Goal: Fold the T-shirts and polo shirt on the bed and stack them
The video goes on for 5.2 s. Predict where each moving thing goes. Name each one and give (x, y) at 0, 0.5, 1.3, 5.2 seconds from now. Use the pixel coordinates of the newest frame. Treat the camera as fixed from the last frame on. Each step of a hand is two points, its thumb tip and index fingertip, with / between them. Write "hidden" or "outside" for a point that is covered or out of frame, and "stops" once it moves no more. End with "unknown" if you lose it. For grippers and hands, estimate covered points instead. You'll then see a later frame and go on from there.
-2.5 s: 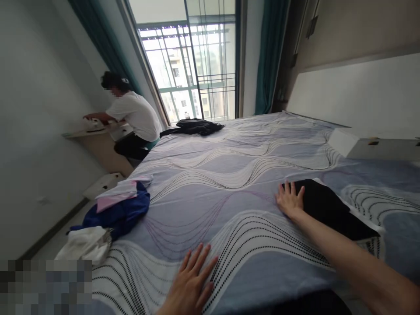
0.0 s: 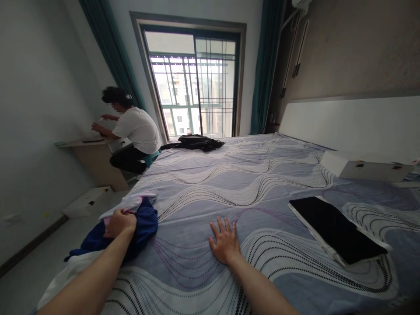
white and pink printed T-shirt: (127, 208) (198, 235) (201, 291) (215, 284)
left hand: (130, 207)/(128, 205) (237, 306)/(234, 310) (193, 276)/(192, 263) (125, 224)/(124, 224)
right hand: (209, 237)/(211, 222) (220, 233)/(213, 227) outside (299, 202)/(292, 203)

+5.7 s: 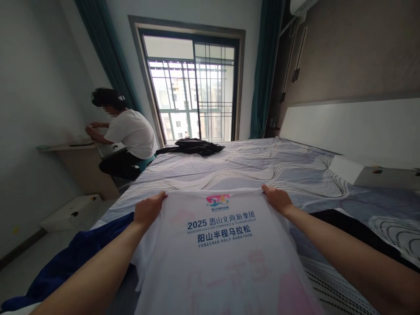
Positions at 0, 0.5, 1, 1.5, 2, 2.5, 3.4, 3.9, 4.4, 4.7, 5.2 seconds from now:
white and pink printed T-shirt: (220, 258) (224, 270) (227, 293) (232, 304) (228, 311) outside outside (224, 296) (224, 269) (223, 255) (225, 254)
left hand: (166, 196)/(164, 198) (184, 206)/(184, 198) (203, 224)/(198, 214) (210, 278)/(199, 255) outside/(215, 301) outside outside/(224, 282) (198, 231)/(194, 220) (180, 202)/(176, 203) (186, 193)/(181, 193) (215, 210)/(211, 202)
right hand: (265, 192)/(263, 191) (250, 203)/(250, 194) (234, 219)/(237, 208) (245, 265)/(244, 245) outside/(233, 298) outside outside/(232, 290) (237, 224)/(237, 212) (247, 198)/(249, 197) (243, 189)/(245, 188) (239, 207)/(240, 199)

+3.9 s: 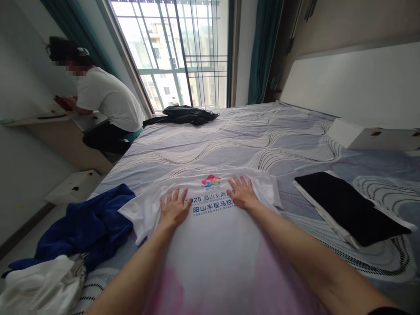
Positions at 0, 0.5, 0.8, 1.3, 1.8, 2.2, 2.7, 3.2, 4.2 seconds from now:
white and pink printed T-shirt: (215, 245) (216, 225) (216, 215) (217, 214) (217, 212) (216, 208) (222, 204) (228, 201) (227, 205)
left hand: (190, 198)/(186, 188) (171, 173)/(167, 174) (176, 164)/(172, 164) (207, 178)/(203, 171) (204, 178)/(199, 171) (203, 178)/(198, 171) (208, 170)/(203, 168) (252, 159)/(245, 160) (242, 171)/(242, 164)
right hand: (227, 190)/(228, 179) (239, 166)/(241, 165) (235, 157)/(238, 156) (231, 175)/(232, 167) unknown

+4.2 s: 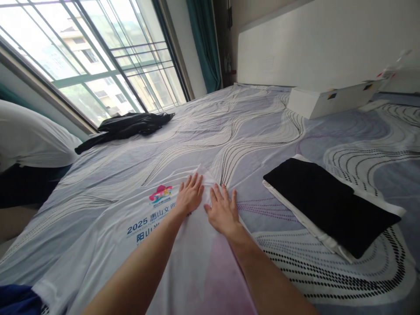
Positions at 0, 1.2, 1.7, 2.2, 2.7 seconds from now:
white and pink printed T-shirt: (187, 249) (152, 279) (150, 269) (176, 262) (173, 270)
left hand: (202, 187)/(202, 176) (119, 289)/(116, 264) (122, 261)/(123, 239) unknown
right hand: (205, 203)/(210, 187) (45, 289)/(52, 278) (55, 244)/(59, 249) (120, 220)/(121, 222) (132, 227)/(138, 212)

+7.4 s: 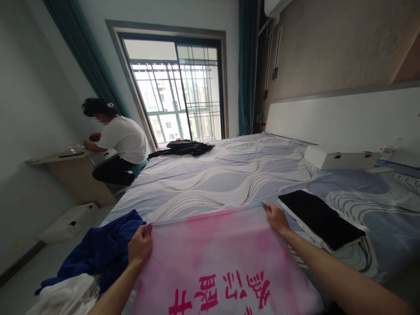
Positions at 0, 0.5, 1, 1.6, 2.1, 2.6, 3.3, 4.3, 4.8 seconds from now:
white and pink printed T-shirt: (220, 262) (217, 257) (218, 265) (216, 264) (216, 262) (221, 288) (224, 275) (220, 280) (222, 281)
left hand: (150, 223)/(152, 228) (186, 211)/(181, 206) (190, 220)/(187, 212) (193, 300)/(196, 268) outside outside (182, 233)/(178, 224) outside/(199, 292) outside
right hand: (264, 204)/(263, 209) (240, 207)/(242, 198) (231, 214)/(233, 204) (229, 279)/(225, 253) (297, 285)/(272, 271) (307, 307)/(274, 277) (238, 218)/(240, 207) (251, 284)/(246, 258) (317, 305)/(299, 288)

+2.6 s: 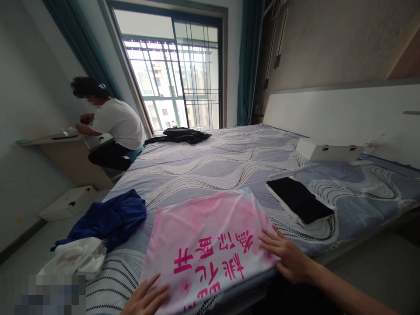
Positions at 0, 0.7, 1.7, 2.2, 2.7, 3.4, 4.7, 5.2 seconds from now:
white and pink printed T-shirt: (209, 247) (213, 241) (209, 243) (211, 243) (210, 235) (206, 213) hidden hidden
left hand: (163, 292)/(184, 275) (177, 208)/(174, 201) (188, 274)/(191, 250) outside/(160, 304) (137, 298)/(143, 289) (162, 202)/(162, 203) unknown
right hand: (275, 259)/(252, 240) (228, 197)/(231, 188) (234, 246)/(232, 227) (284, 259)/(272, 248) (279, 231)/(274, 232) (245, 185)/(244, 185) unknown

